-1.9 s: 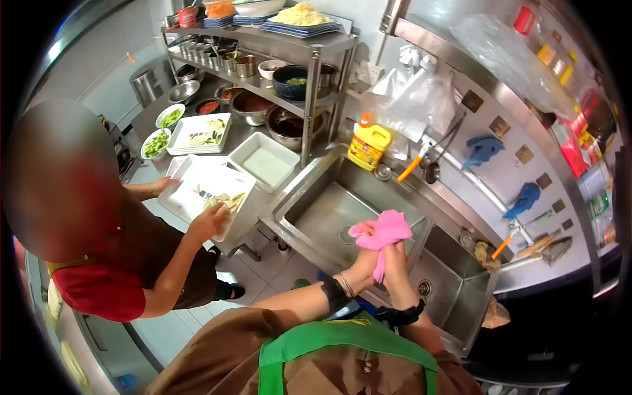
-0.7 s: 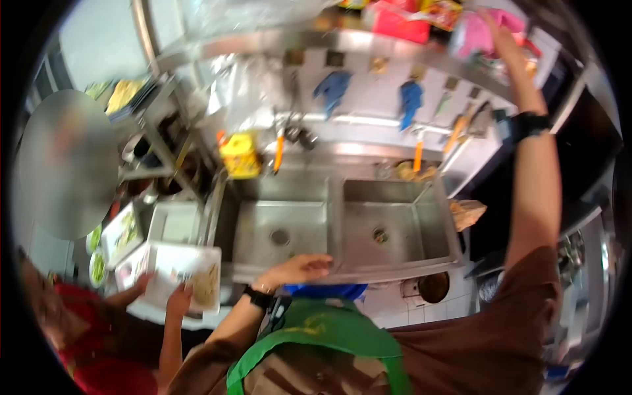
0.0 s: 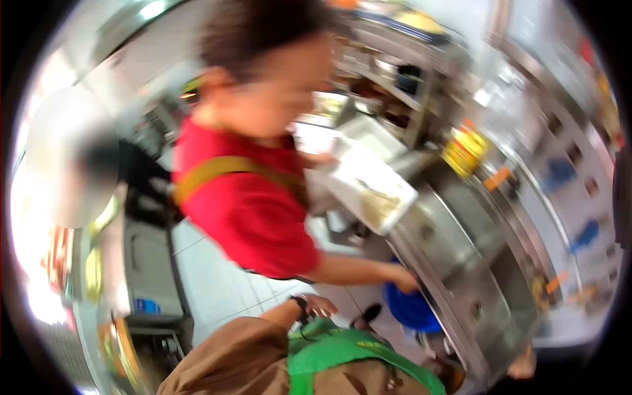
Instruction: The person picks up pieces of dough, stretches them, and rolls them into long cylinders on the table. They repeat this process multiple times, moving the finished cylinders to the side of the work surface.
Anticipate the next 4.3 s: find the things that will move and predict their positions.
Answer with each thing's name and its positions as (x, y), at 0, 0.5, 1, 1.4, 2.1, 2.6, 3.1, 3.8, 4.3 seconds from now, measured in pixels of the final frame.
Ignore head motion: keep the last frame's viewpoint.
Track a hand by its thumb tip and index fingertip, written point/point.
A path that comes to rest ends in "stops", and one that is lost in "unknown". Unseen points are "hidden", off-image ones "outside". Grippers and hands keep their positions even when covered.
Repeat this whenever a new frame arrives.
left hand: (336, 309)/(336, 308) (201, 298)/(206, 291) (123, 267)/(127, 258) (128, 253)/(133, 249) (119, 269)/(122, 267) (123, 274)/(125, 273) (121, 272)/(124, 272) (116, 264)/(118, 263) (110, 258)/(112, 257)
right hand: (420, 377)/(424, 380) (244, 320)/(249, 315) (129, 281)/(131, 284) (140, 234)/(142, 236) (123, 219)/(125, 220) (119, 229)/(121, 231) (120, 246)/(120, 249) (113, 219)/(116, 219) (107, 200)/(112, 200)

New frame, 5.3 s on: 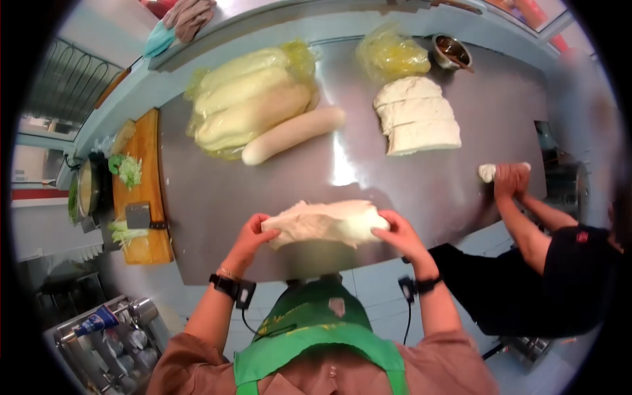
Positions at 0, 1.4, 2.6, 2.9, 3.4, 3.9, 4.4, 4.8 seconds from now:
piece of white dough: (325, 223) (302, 245) (305, 203) (306, 235) (312, 210) (298, 225) (302, 224) (308, 210)
left hand: (277, 226)/(273, 217) (308, 229)/(306, 230) (318, 174)/(314, 176) (315, 228)/(313, 227) (314, 182)/(309, 183) (283, 208)/(278, 209) (269, 208)/(269, 212) (255, 201)/(254, 203)
right hand: (375, 227)/(376, 216) (312, 226)/(314, 222) (337, 167)/(346, 174) (325, 224)/(330, 217) (334, 174)/(338, 174) (303, 207)/(307, 205) (324, 191)/(331, 190) (360, 176)/(365, 178)

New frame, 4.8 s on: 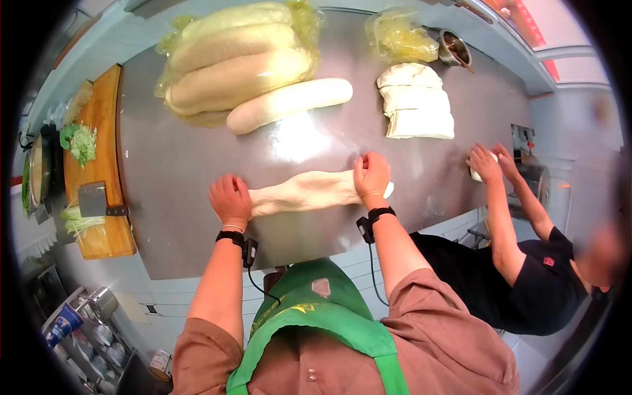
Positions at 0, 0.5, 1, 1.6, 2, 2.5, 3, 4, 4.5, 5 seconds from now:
piece of white dough: (308, 192) (309, 187) (308, 188) (305, 198) (309, 164) (318, 199) (313, 165) (319, 191) (318, 176) (326, 202)
left hand: (238, 178)/(236, 181) (244, 211)/(233, 205) (301, 179)/(298, 173) (309, 201)/(301, 181) (293, 122)/(289, 124) (325, 199)/(323, 185) (321, 129)/(314, 138) (318, 164)/(311, 166) (327, 150)/(319, 145) (334, 189)/(329, 186)
right hand: (358, 157)/(363, 159) (370, 187)/(375, 177) (320, 164)/(317, 156) (300, 193)/(299, 180) (291, 124)/(298, 127) (329, 192)/(330, 187) (329, 123)/(330, 130) (315, 172)/(316, 170) (310, 154)/(313, 144) (332, 189)/(335, 179)

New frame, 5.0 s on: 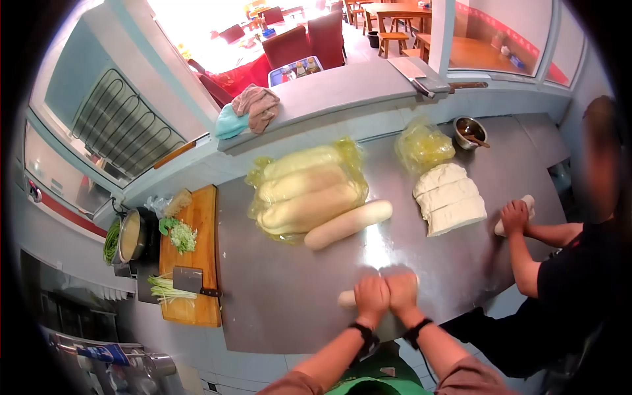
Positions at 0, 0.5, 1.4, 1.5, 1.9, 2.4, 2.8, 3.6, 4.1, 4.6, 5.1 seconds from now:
piece of white dough: (379, 294) (381, 265) (380, 284) (380, 280) (381, 299) (377, 275) (381, 293) (384, 265) (383, 289) (381, 279) (387, 279)
left hand: (385, 284)/(381, 283) (390, 251)/(389, 249) (386, 253)/(385, 254) (385, 243)/(383, 244) (378, 297)/(376, 292) (373, 246)/(372, 243) (387, 275)/(383, 275) (386, 235)/(383, 240) (363, 276)/(359, 277) (369, 262)/(366, 262) (377, 264)/(374, 266)
right hand: (383, 284)/(385, 277) (390, 249)/(392, 247) (386, 252)/(389, 250) (385, 241)/(387, 237) (372, 295)/(374, 289) (373, 248)/(376, 245) (387, 278)/(390, 274) (390, 233)/(393, 235) (374, 283)/(377, 275) (374, 253)/(379, 254) (401, 252)/(406, 252)

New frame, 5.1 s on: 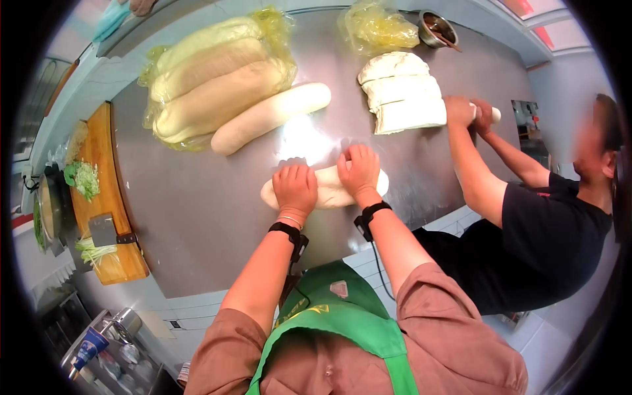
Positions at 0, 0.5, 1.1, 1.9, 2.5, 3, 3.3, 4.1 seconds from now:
piece of white dough: (325, 189) (315, 214) (299, 210) (295, 212) (304, 226) (299, 192) (304, 205) (306, 180)
left hand: (311, 169)/(308, 172) (301, 199)/(296, 204) (278, 180)/(276, 185) (280, 193)/(279, 188) (303, 213)/(297, 212) (296, 154)/(294, 152) (301, 184)/(296, 185) (300, 153)/(296, 158)
right hand: (342, 153)/(348, 153) (321, 175)/(330, 174) (301, 170)/(305, 164) (276, 190)/(279, 187) (308, 209)/(313, 205) (297, 155)/(304, 148) (312, 171)/(319, 169) (338, 127)/(346, 132)

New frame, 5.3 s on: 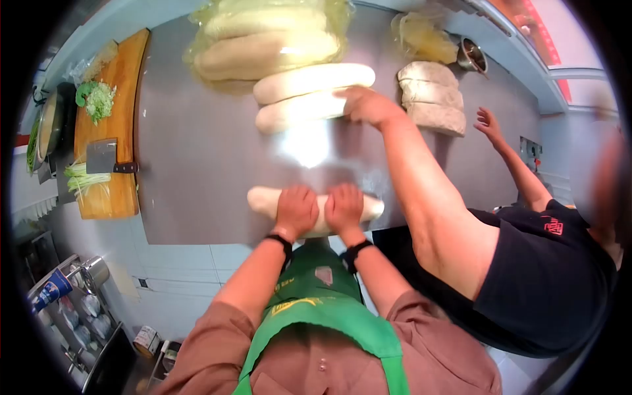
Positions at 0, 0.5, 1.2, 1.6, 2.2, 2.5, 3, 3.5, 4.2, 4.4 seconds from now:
piece of white dough: (316, 208) (317, 186) (315, 173) (316, 208) (320, 174) (323, 204) (324, 162) (321, 191) (322, 169) (326, 171)
left hand: (316, 198)/(313, 196) (316, 153)/(313, 155) (317, 128)/(314, 126) (334, 203)/(331, 195) (334, 139)/(330, 138) (328, 203)/(330, 188) (329, 126)/(326, 127) (280, 173)/(278, 173) (268, 167)/(261, 162) (270, 180)/(260, 166)
right hand: (327, 199)/(330, 196) (319, 154)/(320, 156) (306, 133)/(312, 129) (330, 200)/(333, 193) (336, 136)/(341, 140) (362, 199)/(364, 191) (381, 125)/(385, 132) (366, 178)/(369, 177) (374, 158)/(380, 156) (381, 180)/(392, 172)

